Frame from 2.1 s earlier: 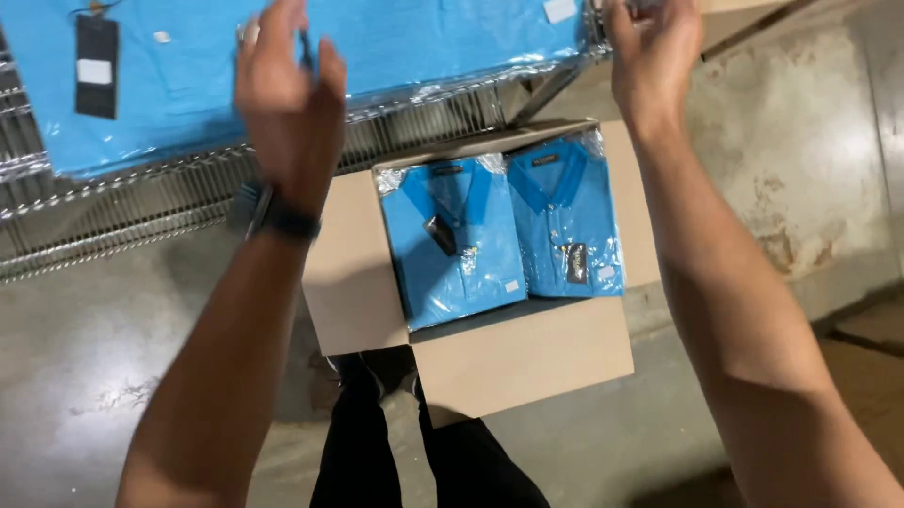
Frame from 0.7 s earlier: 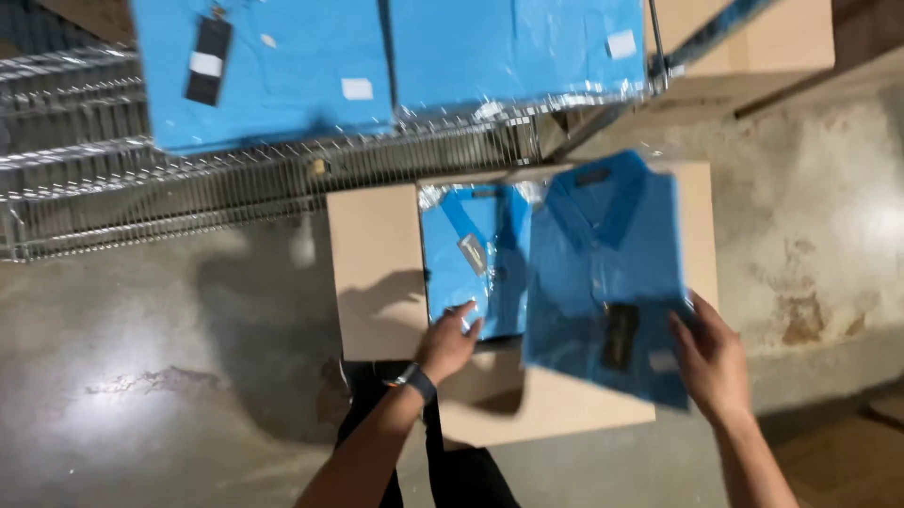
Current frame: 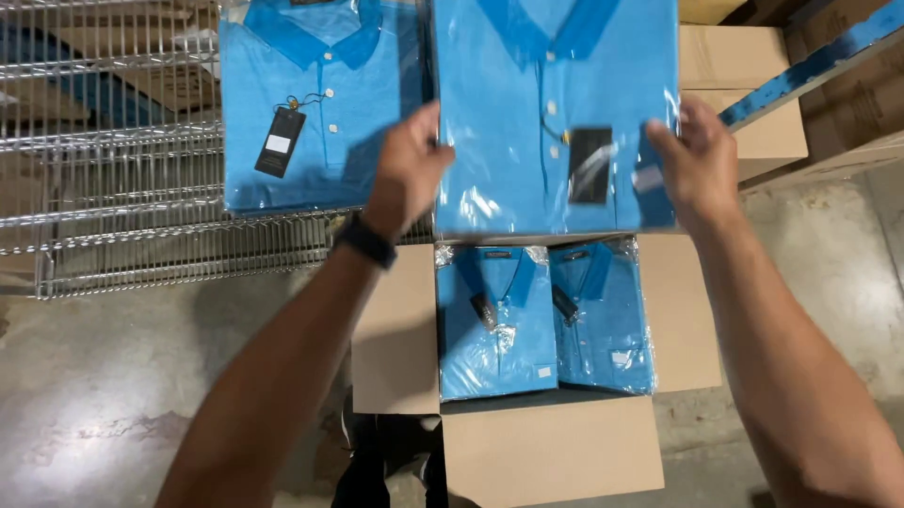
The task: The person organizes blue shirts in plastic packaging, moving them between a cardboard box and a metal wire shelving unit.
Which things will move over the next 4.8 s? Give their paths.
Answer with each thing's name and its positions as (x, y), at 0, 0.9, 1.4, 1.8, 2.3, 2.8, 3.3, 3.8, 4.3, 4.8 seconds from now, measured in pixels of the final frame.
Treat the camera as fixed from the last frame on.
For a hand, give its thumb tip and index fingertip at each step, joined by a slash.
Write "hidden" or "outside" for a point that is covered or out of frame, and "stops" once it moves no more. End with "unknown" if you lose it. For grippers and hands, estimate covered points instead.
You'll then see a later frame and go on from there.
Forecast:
bagged blue polo shirt: (555, 99) (560, 208) (560, 208) (560, 208) (560, 208) (560, 208) hidden hidden hidden hidden
bagged blue polo shirt: (602, 316) (602, 316) (602, 316) (603, 308) (603, 310) (674, 353) (571, 76) (538, 105) (528, 152) (528, 152)
left hand: (452, 153)/(446, 100) (454, 261)/(454, 245) (465, 434)/(459, 428) (477, 425)/(472, 418) (485, 427)/(484, 426) (555, 420)/(551, 400) (459, 134)/(444, 96) (451, 129)/(439, 117) (461, 342)/(455, 341) (514, 424)/(513, 423)
right hand: (652, 125)/(660, 101) (655, 260)/(656, 255) (621, 354)/(640, 348) (617, 342)/(650, 336) (635, 333)/(633, 315) (802, 414)/(805, 377) (680, 97)/(685, 83) (641, 104)/(645, 76) (661, 308)/(661, 303) (624, 347)/(635, 347)

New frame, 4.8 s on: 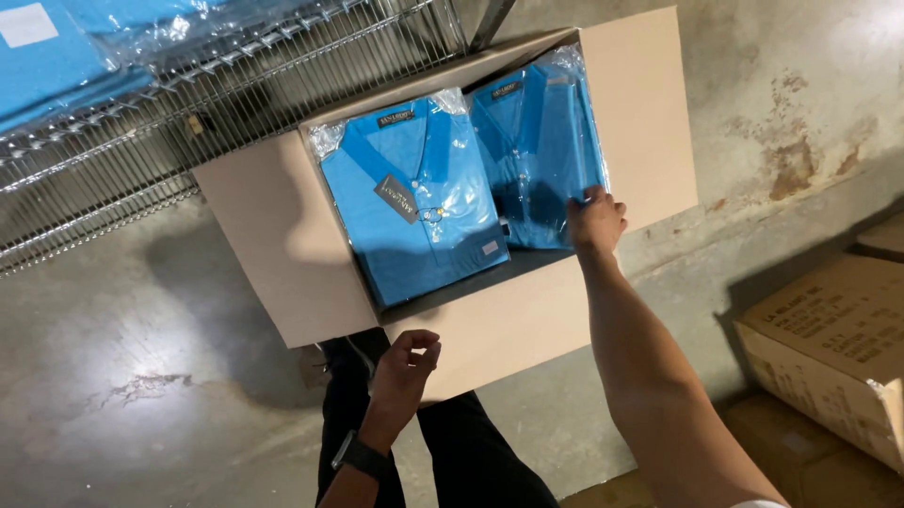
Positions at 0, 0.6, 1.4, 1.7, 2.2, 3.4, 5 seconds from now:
bagged blue polo shirt: (537, 155) (552, 194) outside outside outside outside hidden
bagged blue polo shirt: hidden hidden (536, 167) (536, 167) (536, 167) (529, 154) outside
left hand: (434, 347)/(437, 342) (427, 302)/(416, 283) outside outside outside (399, 344)/(398, 335) outside
right hand: (573, 201)/(587, 195) (634, 256)/(641, 210) outside outside outside (566, 188)/(573, 163) outside

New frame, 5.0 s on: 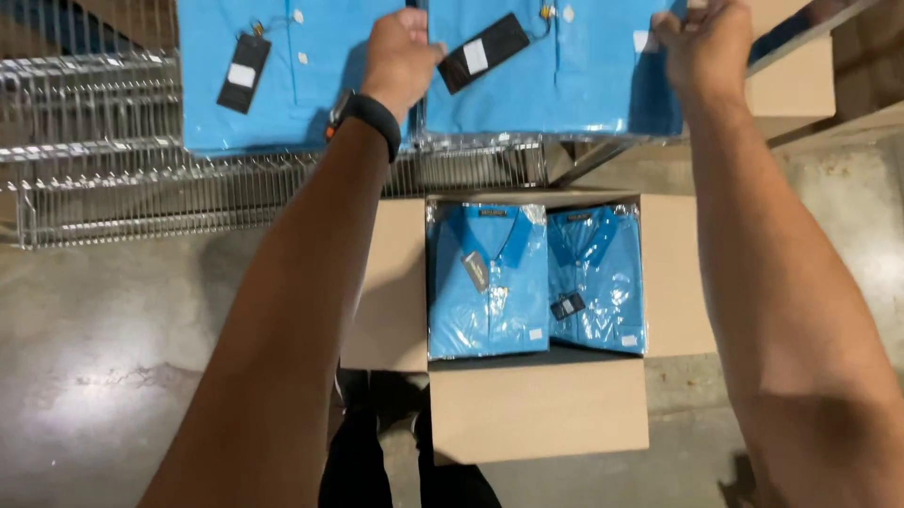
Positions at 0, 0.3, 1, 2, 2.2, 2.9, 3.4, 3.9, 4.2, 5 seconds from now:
bagged blue polo shirt: (554, 49) (542, 35) stops
bagged blue polo shirt: (487, 279) (487, 279) (487, 279) (405, 325) (339, 310) (317, 87) (311, 131) stops
bagged blue polo shirt: hidden hidden hidden hidden hidden (481, 284) (481, 284) (481, 284) (491, 281) (504, 320)
right hand: (663, 18)/(673, 7) (719, 125)/(711, 141) (537, 304)/(558, 304) (460, 394)/(488, 360) (389, 371)/(422, 331) (375, 92)/(370, 74) (396, 208)/(393, 203) (540, 342)/(545, 336) (540, 310)/(553, 301) (557, 337)/(565, 329)

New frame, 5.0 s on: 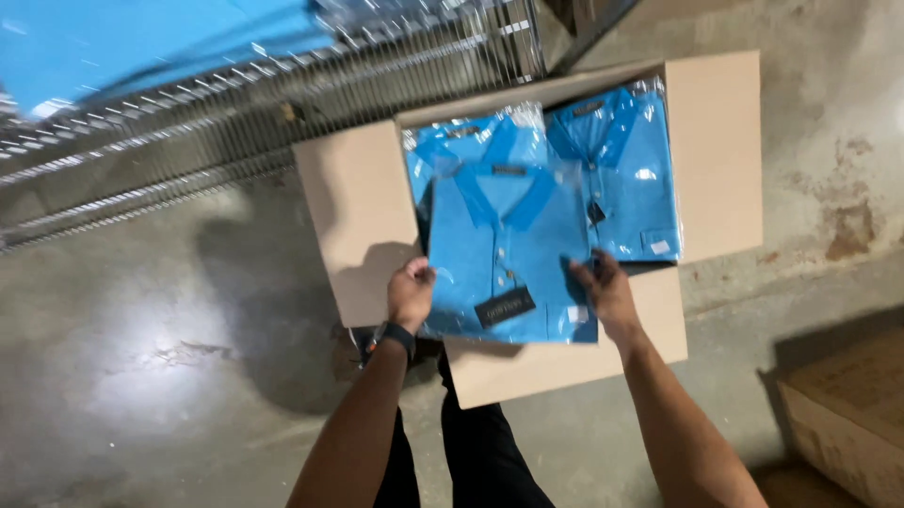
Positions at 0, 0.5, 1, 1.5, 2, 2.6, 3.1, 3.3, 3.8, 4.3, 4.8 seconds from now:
bagged blue polo shirt: (508, 251) (393, 345) outside outside (166, 56) stops
bagged blue polo shirt: (473, 138) (473, 138) (473, 138) (473, 138) (473, 138) (473, 138) (482, 213) (479, 212) (477, 280) (143, 368) outside
left hand: (432, 269)/(430, 264) (304, 372)/(310, 355) outside outside outside (344, 339)/(343, 341) (404, 334)/(410, 334) (410, 322)/(411, 323) (388, 332)/(389, 326) outside/(34, 472) outside
right hand: (573, 262)/(581, 250) (473, 380)/(497, 342) outside outside outside (550, 272)/(555, 266) (543, 246)/(558, 243) (539, 257)/(546, 234) (550, 345)/(555, 305) (222, 413)/(256, 357) outside

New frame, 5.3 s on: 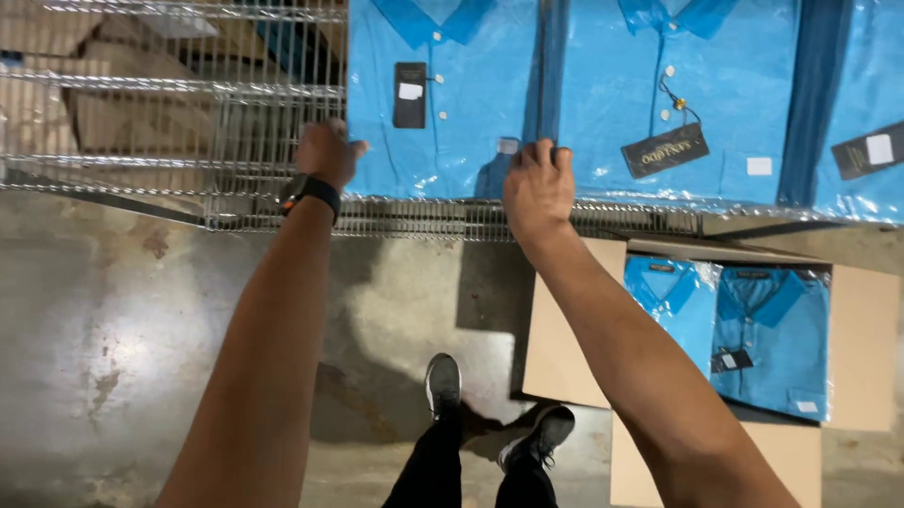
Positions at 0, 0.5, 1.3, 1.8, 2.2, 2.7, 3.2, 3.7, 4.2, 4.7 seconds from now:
bagged blue polo shirt: (671, 310) (671, 310) (653, 327) (701, 340) (679, 398) (439, 229) (450, 106) (487, 149) stops
left hand: (367, 149)/(346, 142) (505, 342)/(509, 340) (609, 405)/(606, 402) (618, 406)/(610, 404) (594, 436)/(595, 428) (354, 308)/(343, 263) (357, 141)/(354, 111) (372, 172)/(374, 155) (584, 447)/(572, 435) (627, 429)/(615, 424)
right hand: (518, 181)/(520, 170) (628, 367)/(629, 362) (705, 370)/(722, 370) (769, 388)/(770, 364) (792, 474)/(779, 441) (540, 294)/(546, 240) (508, 176)/(499, 159) (530, 276)/(523, 252) (713, 408)/(709, 404) (698, 367)/(713, 365)

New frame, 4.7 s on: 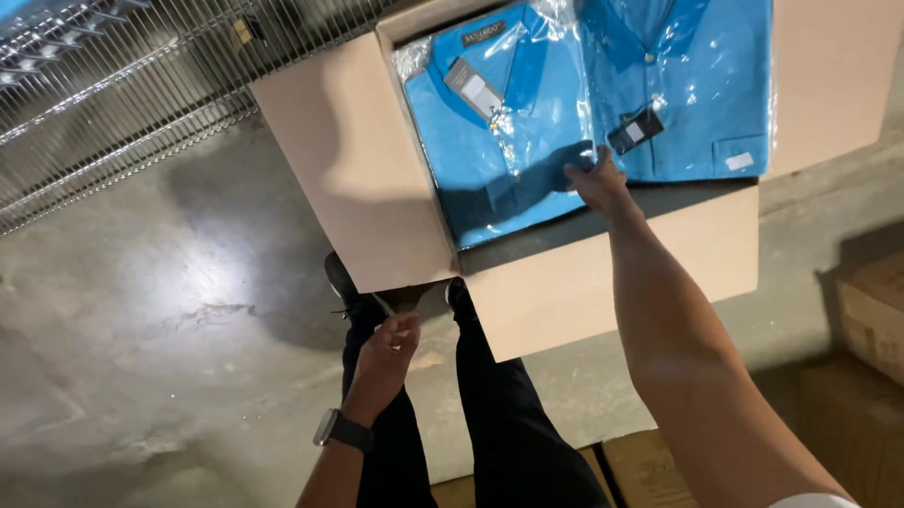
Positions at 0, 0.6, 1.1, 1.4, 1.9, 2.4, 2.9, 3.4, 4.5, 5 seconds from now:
bagged blue polo shirt: (497, 127) (505, 120) (518, 179) (434, 240) (58, 225) outside outside stops
bagged blue polo shirt: hidden hidden (465, 118) (465, 118) (465, 118) (465, 118) (465, 118) (465, 118) (495, 126) (430, 276)
left hand: (416, 331)/(419, 319) (473, 210)/(462, 193) (428, 255)/(413, 241) (313, 366)/(300, 321) outside outside outside (352, 359)/(351, 339) (453, 315)/(449, 305) (358, 344)/(367, 303)
right hand: (568, 167)/(601, 148) (577, 144)/(587, 127) (604, 233)/(610, 201) (462, 366)/(469, 331) outside outside (96, 359)/(55, 325) (493, 254)/(505, 245) (571, 185)/(581, 151) (564, 329)/(568, 285)

